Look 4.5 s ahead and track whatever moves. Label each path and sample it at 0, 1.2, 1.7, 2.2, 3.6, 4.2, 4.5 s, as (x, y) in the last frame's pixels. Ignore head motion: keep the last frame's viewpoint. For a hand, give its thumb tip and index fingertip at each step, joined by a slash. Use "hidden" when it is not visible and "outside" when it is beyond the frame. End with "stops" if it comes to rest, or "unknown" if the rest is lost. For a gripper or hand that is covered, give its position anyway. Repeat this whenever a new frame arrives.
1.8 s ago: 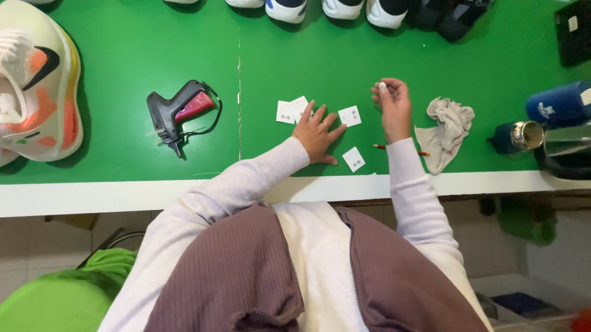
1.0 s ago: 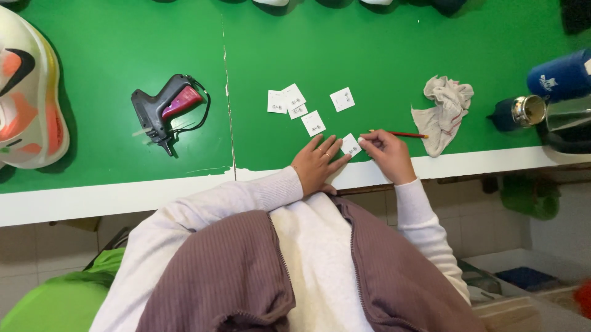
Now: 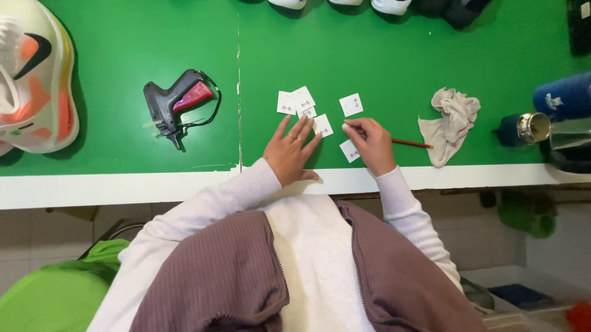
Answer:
small white eraser: (345, 126) (320, 128) (319, 126) (325, 125) (320, 127) (317, 121) (321, 120)
right hand: (344, 131)/(346, 125) (320, 130)/(321, 125) (322, 126)/(323, 122) (327, 125)/(327, 120) (323, 127)/(324, 124) (319, 127)/(320, 123) (325, 124)/(326, 120)

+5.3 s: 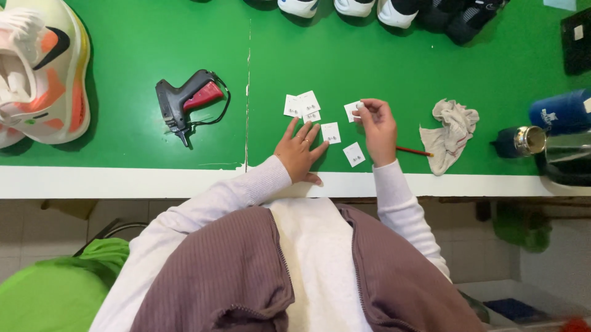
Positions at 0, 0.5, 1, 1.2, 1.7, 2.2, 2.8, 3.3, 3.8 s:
small white eraser: (359, 106) (338, 133) (363, 120) (372, 126) (360, 127) (348, 129) (316, 145) (307, 147) (312, 144)
white square paper tag: (307, 102) (307, 102) (309, 102) (309, 100) (310, 123) (312, 148) stops
white square paper tag: (331, 133) (334, 130) (339, 122) stops
left hand: (319, 184)/(326, 144) (321, 150)/(319, 109) (309, 114)/(310, 80) (308, 113)/(310, 78) (308, 102)/(310, 102) (305, 181)/(305, 153) (300, 194)/(310, 160) stops
right hand: (360, 109)/(363, 103) (342, 133)/(341, 125) (366, 123)/(366, 115) (377, 125)/(372, 119) (391, 125)/(382, 129) (348, 135)/(348, 123) (315, 152)/(318, 146) (308, 152)/(313, 144) (312, 149)/(317, 141)

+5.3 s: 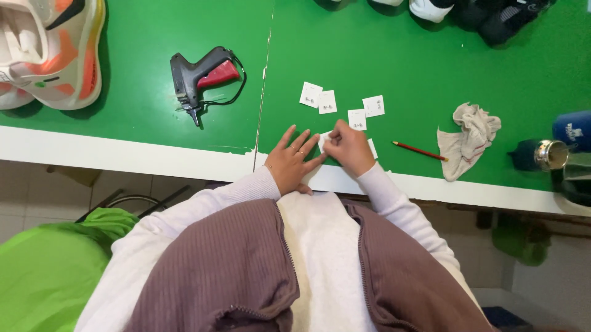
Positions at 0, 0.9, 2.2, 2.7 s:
small white eraser: (328, 138) (334, 138) (372, 124) (397, 124)
left hand: (308, 194)/(322, 157) (308, 196)/(324, 157) (312, 190)/(329, 152) (342, 245)/(378, 212)
right hand: (327, 144)/(334, 138) (328, 146)/(336, 139) (373, 124)/(379, 121) (399, 123)/(406, 122)

